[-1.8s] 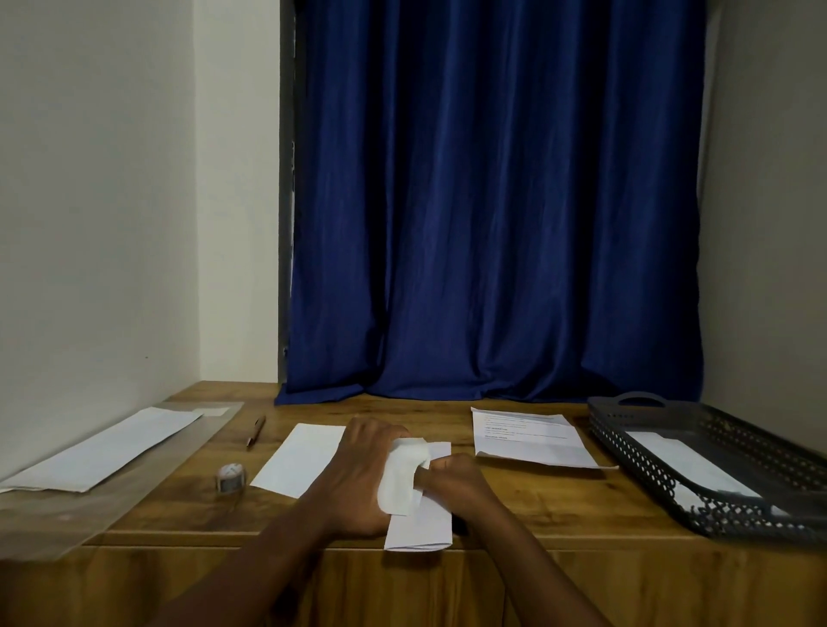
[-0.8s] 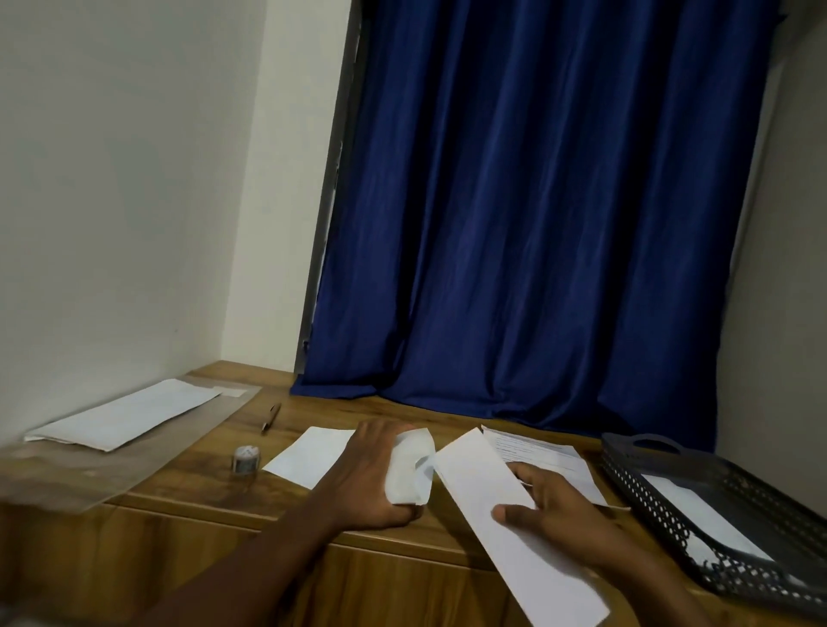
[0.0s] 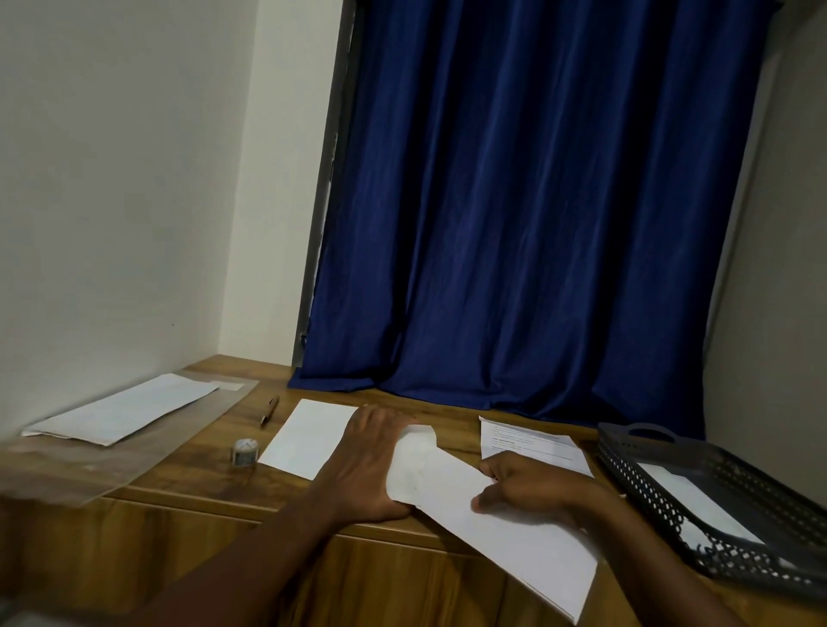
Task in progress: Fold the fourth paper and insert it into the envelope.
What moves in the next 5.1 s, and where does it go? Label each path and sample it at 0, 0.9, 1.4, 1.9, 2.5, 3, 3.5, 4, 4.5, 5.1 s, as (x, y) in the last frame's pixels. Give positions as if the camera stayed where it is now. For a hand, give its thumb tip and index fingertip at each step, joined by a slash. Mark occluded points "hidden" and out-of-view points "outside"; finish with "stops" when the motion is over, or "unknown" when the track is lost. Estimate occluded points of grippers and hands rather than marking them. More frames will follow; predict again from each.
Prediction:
white envelope: (329, 445) (327, 445) (328, 441) (327, 440) (327, 460) (329, 463) (334, 464) (347, 461) (348, 459) (359, 454)
folded white paper: (504, 527) (502, 533) (493, 526) (489, 521) (497, 542) (485, 546) (480, 549) (486, 537) (469, 529) (445, 513)
left hand: (424, 504)/(414, 421) (424, 502)/(414, 419) (426, 505)/(414, 420) (425, 507)/(416, 422) (431, 496)/(418, 460) (430, 496)/(405, 485) (433, 500)/(408, 471) (427, 476)/(419, 478) (426, 477)/(421, 481) (426, 476)/(423, 471)
right hand: (469, 498)/(480, 497) (457, 480)/(470, 490) (451, 478)/(473, 490) (444, 471)/(465, 490) (444, 491)/(466, 508) (437, 501)/(453, 502) (443, 508)/(456, 495) (446, 503)/(449, 499) (428, 481)/(451, 481) (444, 496)/(459, 504)

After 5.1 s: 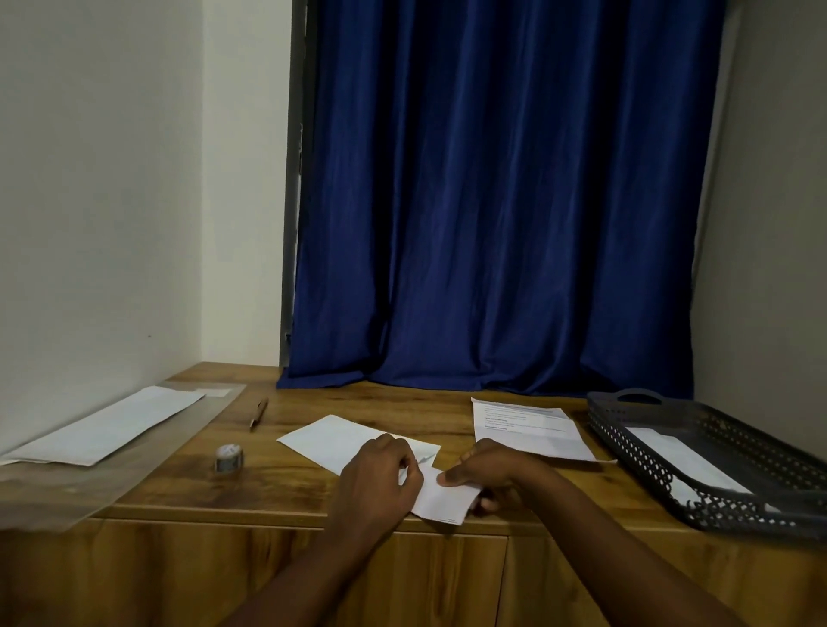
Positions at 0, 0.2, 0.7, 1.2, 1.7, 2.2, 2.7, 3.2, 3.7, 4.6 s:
white envelope: (350, 447) (358, 436) (349, 426) (364, 414) (359, 415) (362, 419) (359, 445) (405, 481) (405, 456) (338, 481)
folded white paper: (442, 496) (434, 493) (432, 471) hidden hidden hidden hidden hidden hidden hidden
left hand: (419, 462)/(416, 457) (419, 457)/(415, 450) (406, 446)/(404, 446) (412, 450)/(413, 449) (413, 451)/(415, 447) (410, 442)/(409, 430) (401, 461)/(404, 443) (382, 551)/(378, 474) (312, 447)/(303, 427) (256, 458)/(218, 422)
right hand: (439, 480)/(455, 485) (421, 471)/(440, 466) (443, 473)/(450, 485) (413, 446)/(412, 455) (411, 449)/(400, 448) (439, 442)/(431, 443) (404, 460)/(399, 443) (439, 545)/(435, 477) (473, 441)/(472, 434) (431, 467)/(444, 481)

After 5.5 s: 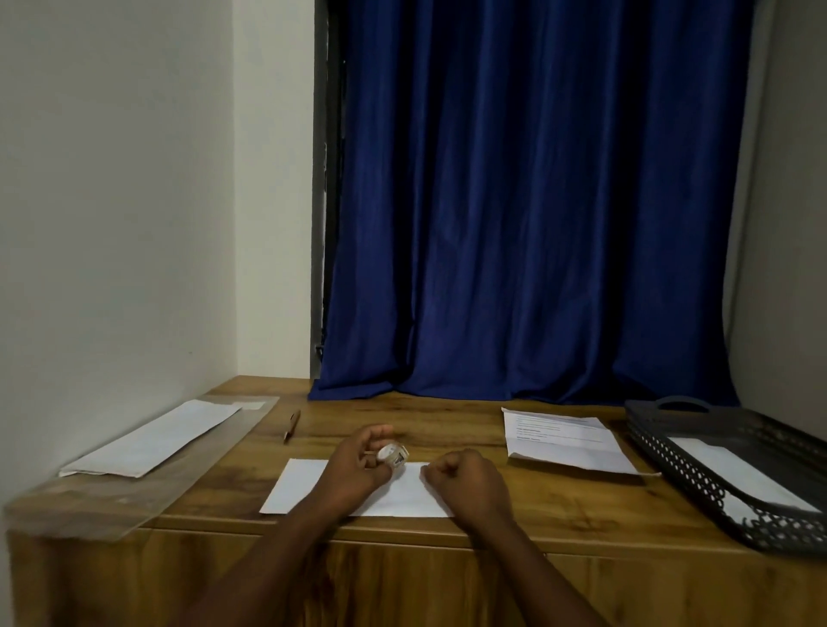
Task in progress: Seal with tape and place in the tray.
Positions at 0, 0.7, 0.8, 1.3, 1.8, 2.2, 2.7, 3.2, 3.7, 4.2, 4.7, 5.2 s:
small tape roll: (392, 456) (403, 471) (402, 473) (401, 470) (399, 468) (394, 462) (321, 428) (291, 446) (262, 463) stops
piece of tape: hidden hidden hidden hidden (419, 469) (430, 457) (435, 457) (446, 451) (450, 447) (427, 470) (428, 475) (431, 477)
left hand: (394, 472)/(393, 432) (415, 493)/(411, 448) (419, 495)/(411, 450) (410, 486)/(405, 445) (407, 483)/(403, 444) (404, 472)/(399, 439) (331, 435)/(329, 417) (316, 452)/(306, 416) (421, 502)/(417, 469) (423, 504)/(418, 456) (422, 502)/(421, 469) (424, 502)/(425, 470)
right hand: (422, 468)/(429, 485) (418, 469)/(413, 471) (416, 470)/(411, 469) (413, 478)/(414, 478) (424, 469)/(423, 474) (437, 459)/(434, 466) (437, 458)/(434, 467) (449, 457)/(445, 455) (454, 449)/(451, 444) (432, 474)/(423, 476) (431, 482)/(423, 487) (443, 473)/(435, 481)

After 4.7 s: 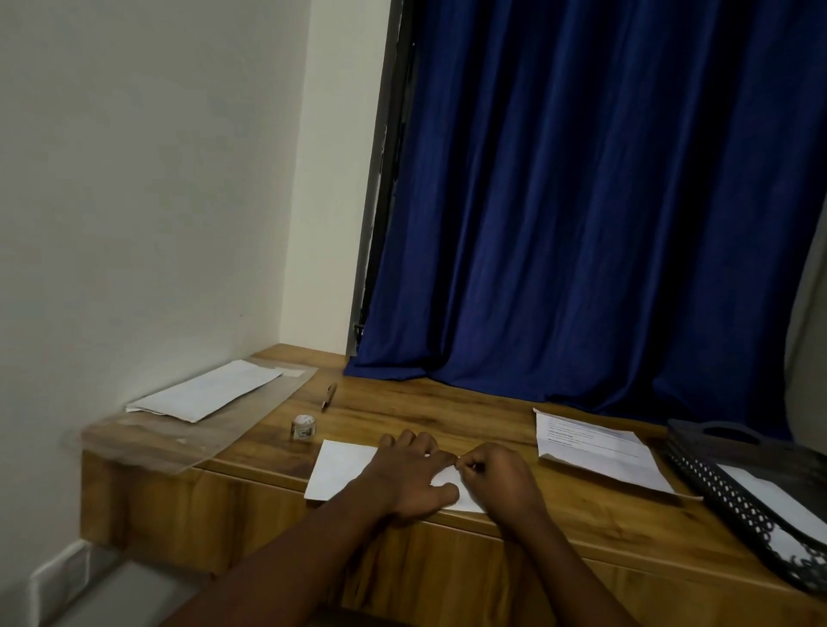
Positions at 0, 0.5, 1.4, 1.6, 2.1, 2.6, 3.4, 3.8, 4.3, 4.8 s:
white envelope: (403, 478) (403, 478) (403, 478) (403, 478) (403, 478) (403, 478) (419, 485) (532, 434) (822, 427) (802, 503)
piece of tape: (459, 462) (462, 464) (457, 461) (458, 462) (462, 463) (462, 463) (486, 481) (596, 455) outside outside
left hand: (453, 486)/(453, 455) (455, 486)/(456, 457) (456, 484)/(457, 455) (455, 485)/(458, 458) (456, 487)/(455, 453) (455, 486)/(449, 442) (468, 522)/(474, 443) (493, 444)/(478, 385) (565, 507)/(548, 472) (564, 508)/(547, 472)
right hand: (461, 469)/(453, 473) (475, 462)/(466, 468) (465, 463)/(463, 462) (465, 462)/(471, 474) (461, 470)/(466, 450) (461, 472)/(468, 447) (459, 466)/(465, 467) (566, 437)/(564, 438) outside outside

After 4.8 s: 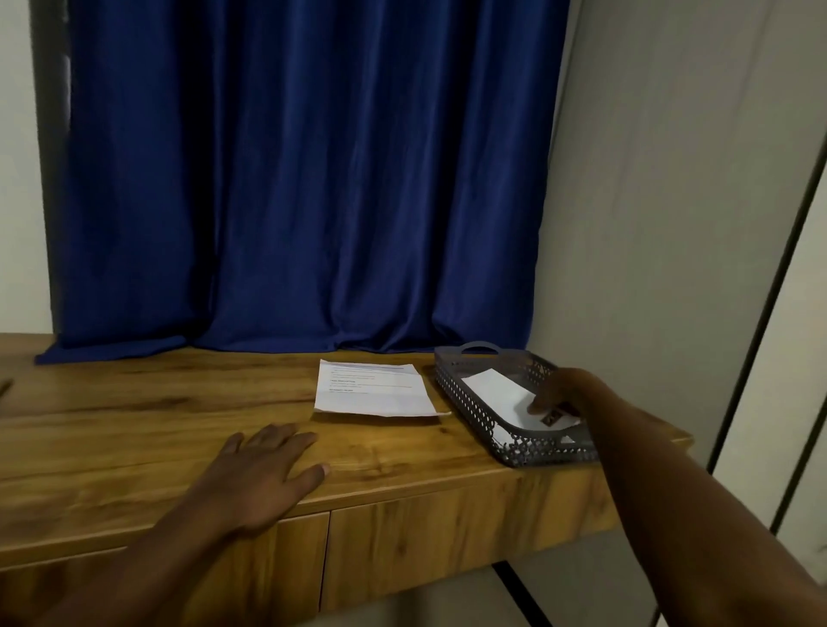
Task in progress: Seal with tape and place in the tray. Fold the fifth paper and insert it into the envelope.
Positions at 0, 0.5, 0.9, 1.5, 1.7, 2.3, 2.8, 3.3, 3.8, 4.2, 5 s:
printed paper sheet: (372, 389) (372, 389) (345, 388) (301, 433) (242, 440) (173, 456) (180, 469) (206, 461) (239, 464) (216, 467) (235, 457)
left hand: (325, 463)/(316, 428) (325, 461)/(316, 426) (323, 462)/(306, 427) (204, 391)/(228, 396) (135, 391)/(141, 407) (95, 459)/(49, 418) (114, 419)/(75, 404) (126, 358)/(147, 367) (249, 466)/(257, 439) (196, 460)/(223, 435) (191, 464)/(179, 421)
right hand: (532, 411)/(541, 400) (484, 339)/(491, 347) (405, 420)/(401, 393) (232, 424)/(236, 395) (107, 467)/(137, 430) (190, 454)/(211, 425) (323, 395)/(311, 406) (310, 420)/(321, 406) (337, 399)/(324, 410) (289, 434)/(288, 447) (178, 439)/(175, 413)

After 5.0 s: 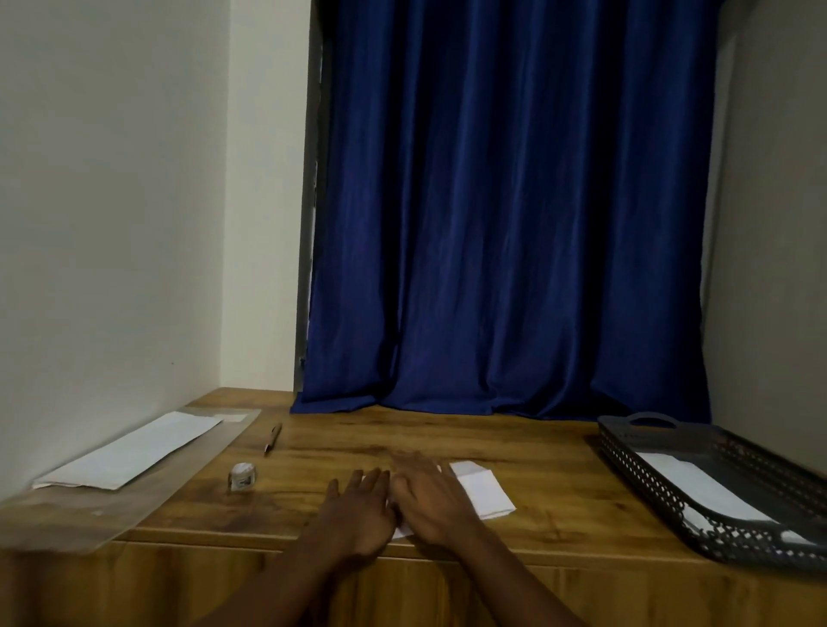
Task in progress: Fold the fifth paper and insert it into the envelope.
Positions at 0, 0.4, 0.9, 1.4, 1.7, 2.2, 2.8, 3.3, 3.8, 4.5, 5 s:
printed paper sheet: (463, 494) (486, 492) (454, 502) (422, 504) (426, 504) (423, 530) (425, 459) (407, 484) (409, 500) (414, 502) (417, 501)
left hand: (400, 501)/(388, 465) (408, 504)/(391, 473) (399, 482)/(391, 449) (398, 501)/(392, 472) (402, 504)/(391, 472) (388, 570)/(403, 508) (368, 439)/(367, 438) (355, 468)/(357, 467) (323, 497)/(355, 495) (397, 511)/(399, 479) (401, 515)/(405, 481)
right hand: (397, 478)/(390, 458) (446, 486)/(454, 466) (417, 490)/(420, 476) (402, 490)/(409, 471) (449, 478)/(459, 462) (457, 575)/(453, 499) (480, 440)/(479, 437) (464, 480)/(461, 472) (479, 494)/(457, 497) (477, 495)/(455, 502) (381, 486)/(379, 477)

